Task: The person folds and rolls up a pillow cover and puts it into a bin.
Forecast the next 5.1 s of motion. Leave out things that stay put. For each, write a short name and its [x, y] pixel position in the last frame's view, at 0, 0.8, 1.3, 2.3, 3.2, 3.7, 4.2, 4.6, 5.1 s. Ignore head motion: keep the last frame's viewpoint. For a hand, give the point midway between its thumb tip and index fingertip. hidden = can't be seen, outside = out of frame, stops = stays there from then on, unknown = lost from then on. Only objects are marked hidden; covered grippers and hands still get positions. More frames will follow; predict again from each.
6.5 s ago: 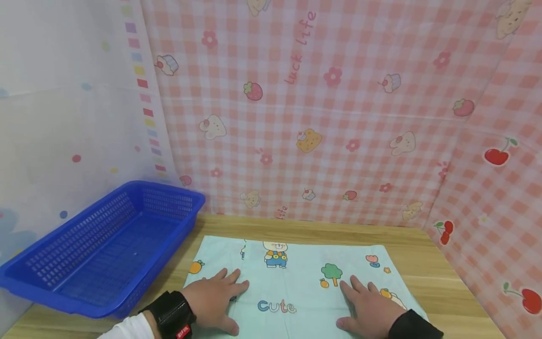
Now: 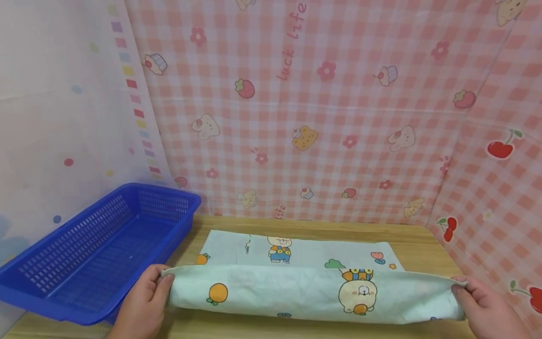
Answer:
mint green cartoon-print pillow cover: [307, 284] [309, 280] [310, 277] [311, 274] [310, 271] [308, 276] stops
left hand: [177, 268] [183, 247] [187, 236] [196, 234] [210, 232] [209, 239] [212, 254] stops
right hand: [442, 281] [438, 262] [432, 248] [422, 239] [412, 239] [397, 246] [396, 271] [403, 271] [404, 275]

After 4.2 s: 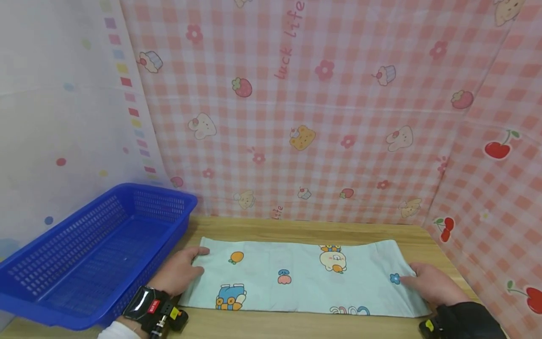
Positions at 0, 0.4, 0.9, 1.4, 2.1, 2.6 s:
right hand: [394, 272] [401, 271] [402, 276] stops

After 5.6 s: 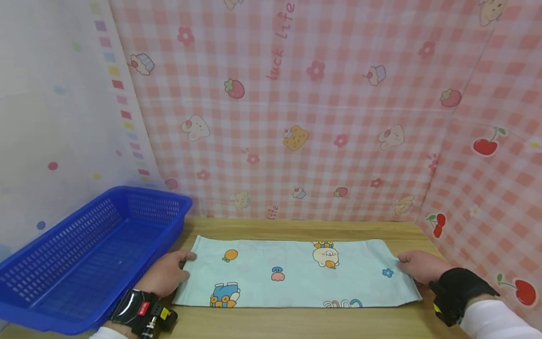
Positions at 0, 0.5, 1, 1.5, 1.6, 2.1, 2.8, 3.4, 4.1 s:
left hand: [195, 261] [195, 260] [195, 261] [195, 261] [195, 260] [195, 260] [194, 260] [195, 260] [207, 259]
right hand: [388, 260] [389, 261] [391, 259] [388, 259] [388, 259] [389, 261] [392, 267] [394, 265] [361, 279]

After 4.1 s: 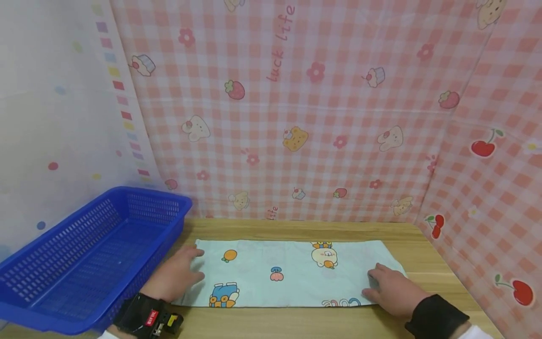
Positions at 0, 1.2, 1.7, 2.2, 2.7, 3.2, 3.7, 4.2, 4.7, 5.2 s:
left hand: [207, 260] [217, 281] [212, 280] [212, 280] [211, 281] [211, 280] [212, 281] [213, 283] [215, 284] [217, 286]

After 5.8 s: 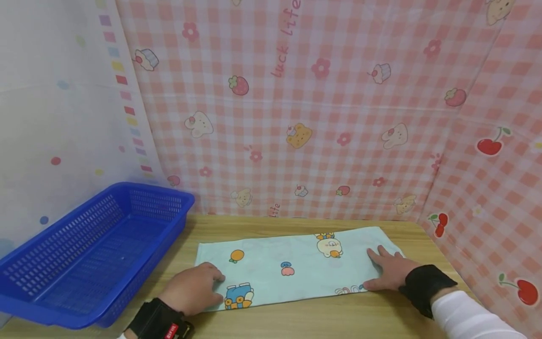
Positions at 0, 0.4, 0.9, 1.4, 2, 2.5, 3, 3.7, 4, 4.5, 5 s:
left hand: [224, 285] [228, 287] [221, 268] [210, 245] [210, 253] [210, 250] [209, 253] [212, 248] stops
right hand: [359, 264] [363, 262] [352, 260] [252, 288] [218, 317] [203, 320] [199, 321] [197, 320] [198, 315] stops

